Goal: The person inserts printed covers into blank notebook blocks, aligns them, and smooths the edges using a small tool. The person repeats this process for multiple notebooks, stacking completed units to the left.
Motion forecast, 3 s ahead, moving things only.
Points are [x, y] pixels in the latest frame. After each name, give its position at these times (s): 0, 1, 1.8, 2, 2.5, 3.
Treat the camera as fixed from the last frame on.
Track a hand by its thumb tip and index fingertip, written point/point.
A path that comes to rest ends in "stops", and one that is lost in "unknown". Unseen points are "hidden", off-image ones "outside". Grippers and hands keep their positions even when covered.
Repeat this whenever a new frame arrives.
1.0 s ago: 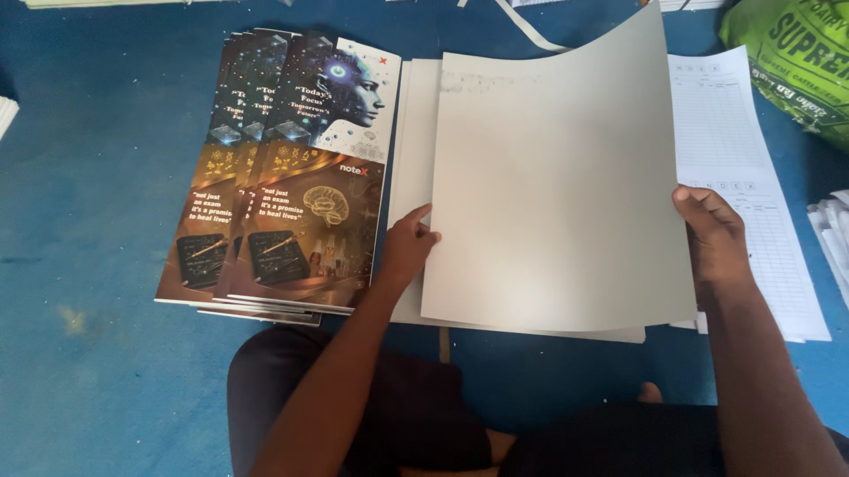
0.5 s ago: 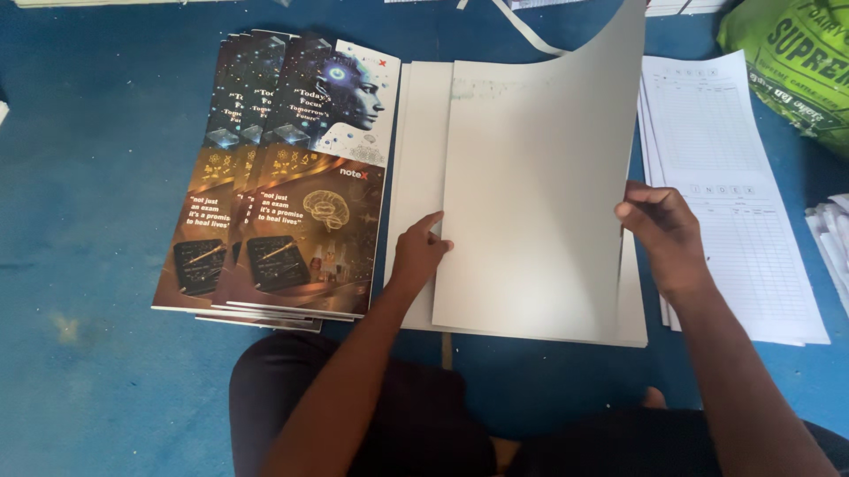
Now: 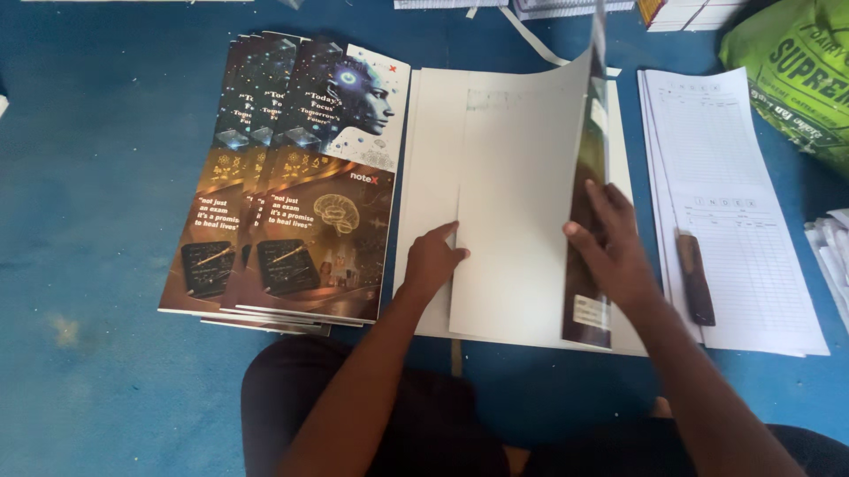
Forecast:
printed notebook cover sheet: [537, 205] [516, 181] [518, 194] [520, 199] [527, 208] [526, 211]
left hand: [466, 254]/[455, 222] [475, 224]/[467, 237] [474, 234]/[445, 207] [475, 235]/[448, 204] stops
right hand: [573, 228]/[593, 187] [494, 228]/[498, 203] [518, 203]/[539, 158] [512, 203]/[534, 158] [515, 212]/[541, 169] [514, 214]/[540, 172]

